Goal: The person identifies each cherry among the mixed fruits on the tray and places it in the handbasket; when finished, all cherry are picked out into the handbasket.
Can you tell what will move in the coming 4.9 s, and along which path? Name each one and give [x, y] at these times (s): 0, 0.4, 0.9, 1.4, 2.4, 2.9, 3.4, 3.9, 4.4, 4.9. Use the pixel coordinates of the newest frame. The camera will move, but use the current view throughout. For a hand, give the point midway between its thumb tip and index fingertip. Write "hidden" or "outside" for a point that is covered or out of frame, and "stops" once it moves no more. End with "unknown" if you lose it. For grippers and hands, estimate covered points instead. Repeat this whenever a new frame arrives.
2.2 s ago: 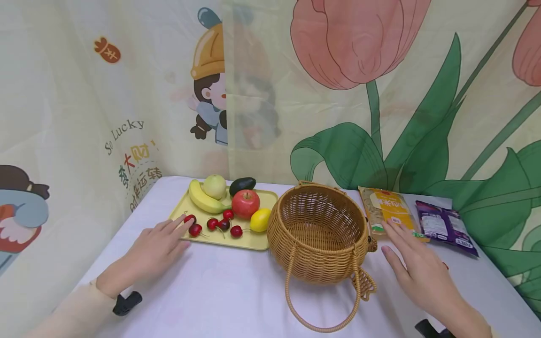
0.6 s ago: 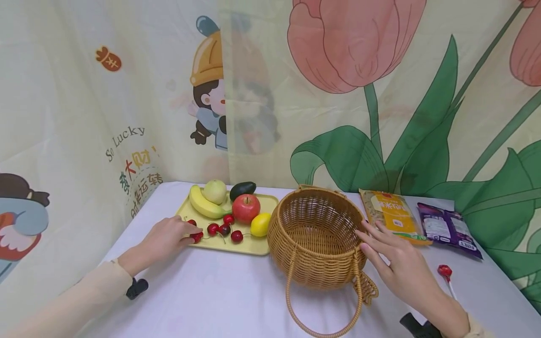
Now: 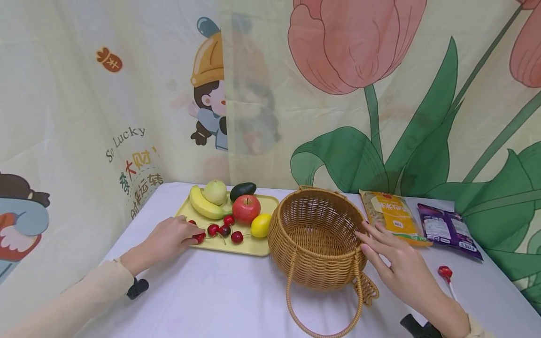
red cherry: [200, 238] [198, 234] [212, 208] [278, 194] [336, 221] [338, 236] [329, 237] stops
left hand: [198, 240] [196, 238] [211, 212] [277, 197] [338, 223] [339, 236] [331, 236] [332, 238] [337, 226] [313, 213]

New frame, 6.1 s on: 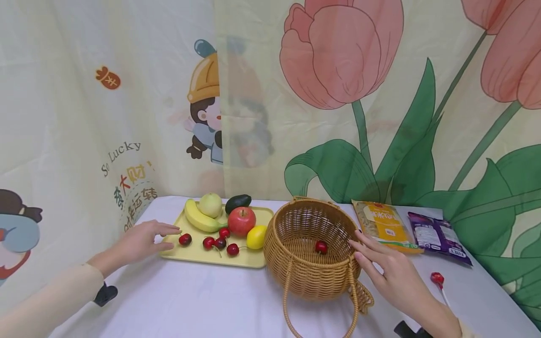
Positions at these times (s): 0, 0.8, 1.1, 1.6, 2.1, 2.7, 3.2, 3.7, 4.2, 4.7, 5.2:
deep red cherry: [185, 239] [186, 239] [186, 239] [179, 235] [194, 212] [268, 205] [306, 210] [325, 228] [332, 241] [329, 244] [320, 255]
left hand: [175, 242] [186, 242] [185, 242] [178, 239] [193, 215] [268, 210] [306, 215] [326, 232] [331, 245] stops

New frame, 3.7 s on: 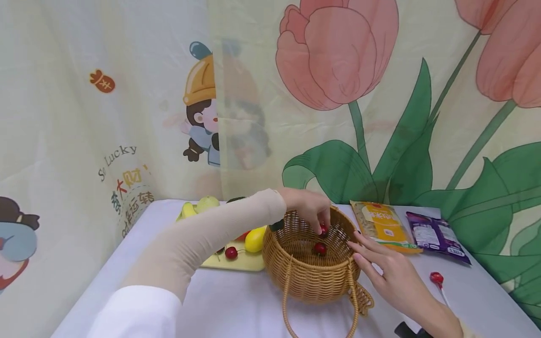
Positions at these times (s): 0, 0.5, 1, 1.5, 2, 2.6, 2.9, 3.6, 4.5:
deep red cherry: [324, 229] [330, 242] [328, 246] [319, 255] stops
left hand: [324, 234] [330, 246] [329, 250] [330, 248] [330, 248] [335, 238] [330, 226] [251, 209] [207, 241]

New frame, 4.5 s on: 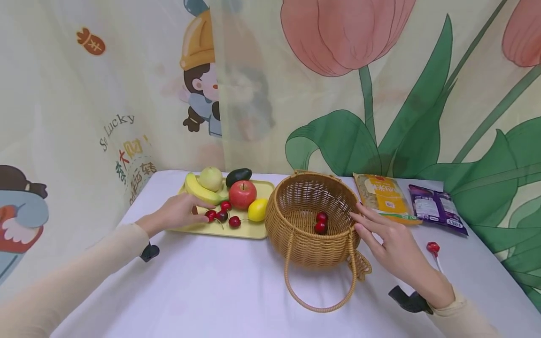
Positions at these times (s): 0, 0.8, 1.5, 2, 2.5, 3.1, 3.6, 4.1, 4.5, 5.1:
red cherry: [211, 215] [210, 217] [210, 216] [200, 208] [213, 184] [293, 175] [321, 182] [335, 192] [335, 201] [332, 210]
left hand: [210, 216] [209, 219] [207, 218] [197, 210] [210, 187] [293, 180] [320, 186] [336, 195] [335, 204] [333, 212]

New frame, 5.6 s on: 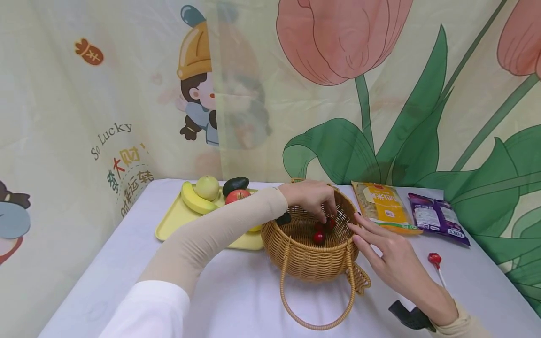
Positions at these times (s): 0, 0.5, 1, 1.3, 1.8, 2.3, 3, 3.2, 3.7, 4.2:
left hand: [330, 221] [332, 220] [338, 209] [321, 184] [220, 189] [208, 220] [215, 222] [215, 222] [213, 223] [208, 216]

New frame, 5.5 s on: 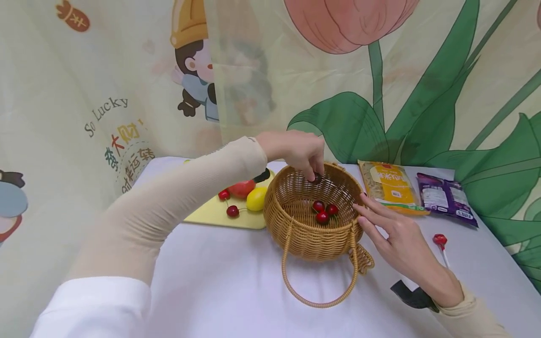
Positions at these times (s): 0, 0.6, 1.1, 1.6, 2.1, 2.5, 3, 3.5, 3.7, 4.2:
dark purple cherry: [316, 177] [328, 196] [324, 207] [324, 209] [321, 209] stops
left hand: [318, 179] [331, 197] [330, 207] [329, 209] [329, 209] [331, 208] [340, 196] [309, 167] [271, 164] [204, 204]

